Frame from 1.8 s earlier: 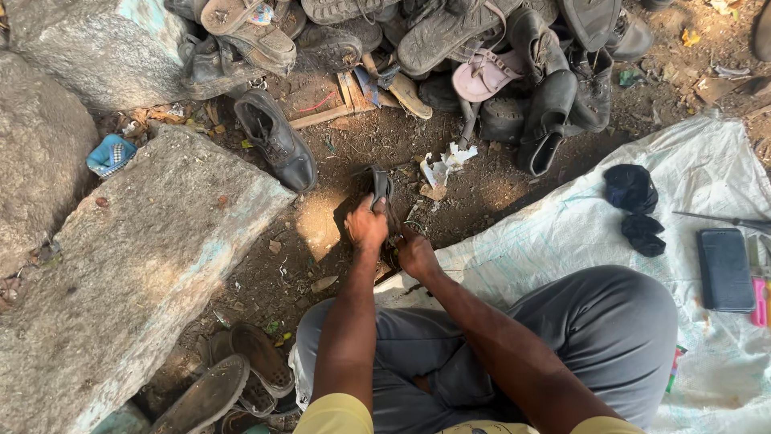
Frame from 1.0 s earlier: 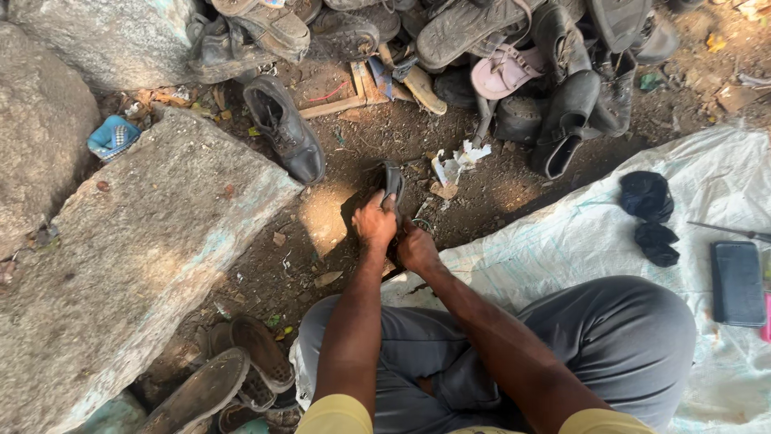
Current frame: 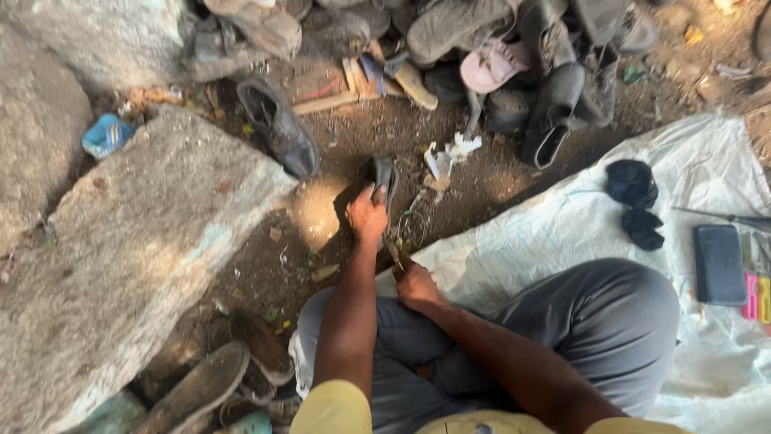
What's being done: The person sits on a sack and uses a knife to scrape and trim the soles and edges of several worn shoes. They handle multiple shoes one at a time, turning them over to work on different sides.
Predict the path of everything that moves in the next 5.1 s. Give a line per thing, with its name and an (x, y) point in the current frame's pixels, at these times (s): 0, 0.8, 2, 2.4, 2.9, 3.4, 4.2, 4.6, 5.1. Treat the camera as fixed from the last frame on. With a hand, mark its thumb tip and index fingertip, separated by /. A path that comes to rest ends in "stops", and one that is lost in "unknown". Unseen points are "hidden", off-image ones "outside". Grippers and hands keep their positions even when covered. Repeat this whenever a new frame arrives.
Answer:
knife: (396, 257) (397, 221) (395, 251) (396, 260) (399, 248) (411, 231) (438, 209) (421, 202) (419, 222)
worn dark shoe with brown sole: (383, 197) (381, 197) (379, 197) (377, 198) (370, 186) (360, 183) (371, 205) stops
left hand: (381, 188)/(373, 184) (380, 186)/(373, 183) (377, 182)/(368, 180) (375, 183)/(366, 182) (365, 172)/(358, 175) (357, 171)/(340, 176) (414, 189)/(393, 179) (409, 185)/(385, 179) (406, 179)/(385, 175)
right hand: (399, 274)/(398, 257) (400, 227)/(406, 205) (394, 265)/(393, 259) (400, 282)/(397, 273) (396, 264)/(396, 259) (416, 251)/(421, 238) (446, 221)/(445, 212) (418, 211)/(423, 193) (420, 234)/(427, 216)

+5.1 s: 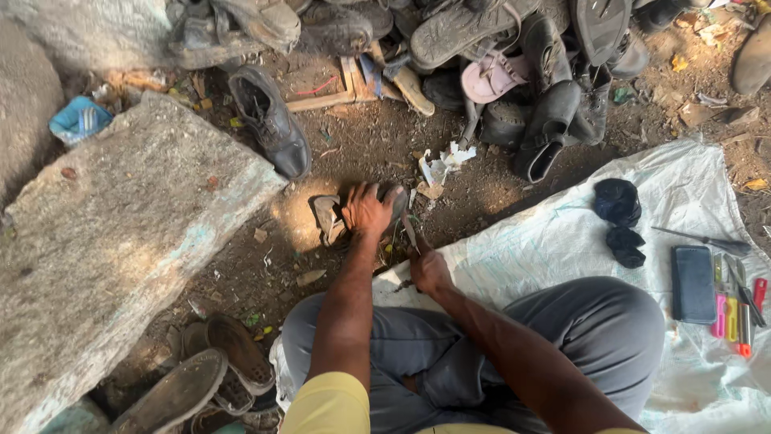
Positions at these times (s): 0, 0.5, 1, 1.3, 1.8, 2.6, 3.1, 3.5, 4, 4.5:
knife: (411, 235) (410, 212) (404, 238) (408, 228) (411, 222) (406, 249) (394, 295) (396, 279) (412, 232) (403, 220)
worn dark shoe with brown sole: (359, 211) (359, 216) (355, 214) (356, 215) (379, 233) (381, 228) (383, 222) (378, 222) (348, 232) (353, 235)
left hand: (399, 190)/(376, 185) (394, 181)/(366, 184) (388, 184)/(363, 188) (386, 179)/(364, 187) (406, 199)/(386, 174) (402, 190)/(386, 174) (401, 187)/(385, 172) (408, 211)/(364, 173) (339, 212)/(302, 190) (352, 217)/(323, 207)
right hand: (411, 248)/(419, 229) (420, 220)/(418, 219) (413, 253)/(416, 233) (407, 237)/(409, 222) (415, 227)/(415, 210) (413, 266)/(414, 250) (405, 285)/(399, 277) (423, 296)/(427, 292) (420, 255)/(423, 235) (397, 249)/(407, 227)

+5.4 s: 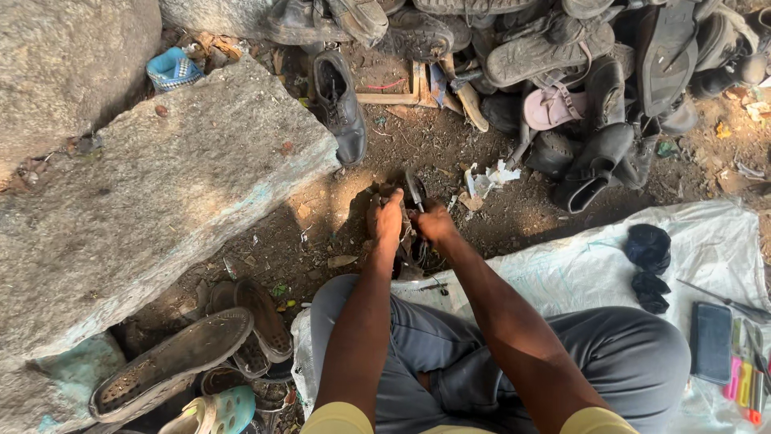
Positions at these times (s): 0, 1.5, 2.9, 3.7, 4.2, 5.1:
knife: (417, 193) (537, 185) (517, 172) (610, 158) (588, 143) (450, 200)
worn dark shoe with brown sole: (393, 227) (422, 196) (144, 383) hidden hidden hidden
black slip-on shoe: (593, 166) (593, 166) hidden (607, 138) (556, 151) (424, 189)
left hand: (396, 188)/(383, 195) (440, 224)/(406, 194) (169, 419)/(122, 415) (458, 214)/(448, 193) (475, 208)/(460, 191) (426, 202)/(420, 173)
right hand: (411, 212)/(415, 208) (550, 218)/(553, 194) (510, 197)/(526, 168) (599, 173)/(612, 160) (551, 173)/(552, 174) (458, 210)/(457, 214)

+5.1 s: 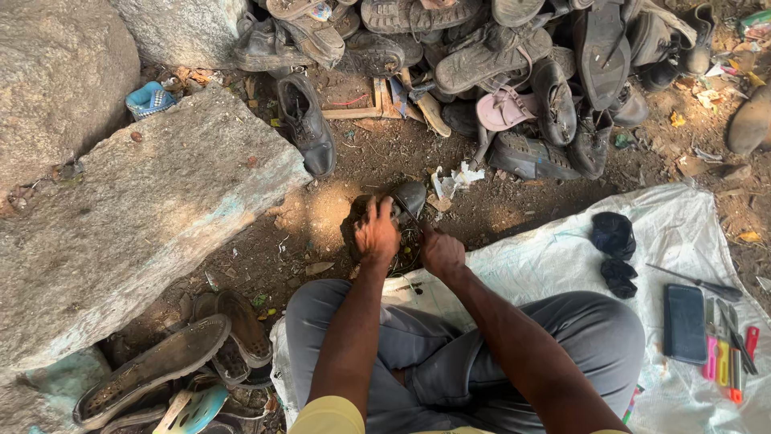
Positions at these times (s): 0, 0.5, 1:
left hand: (393, 225)/(385, 198) (392, 226)/(391, 205) (394, 223)/(395, 211)
right hand: (423, 231)/(425, 235) (416, 229)/(419, 216) (422, 243)/(425, 232)

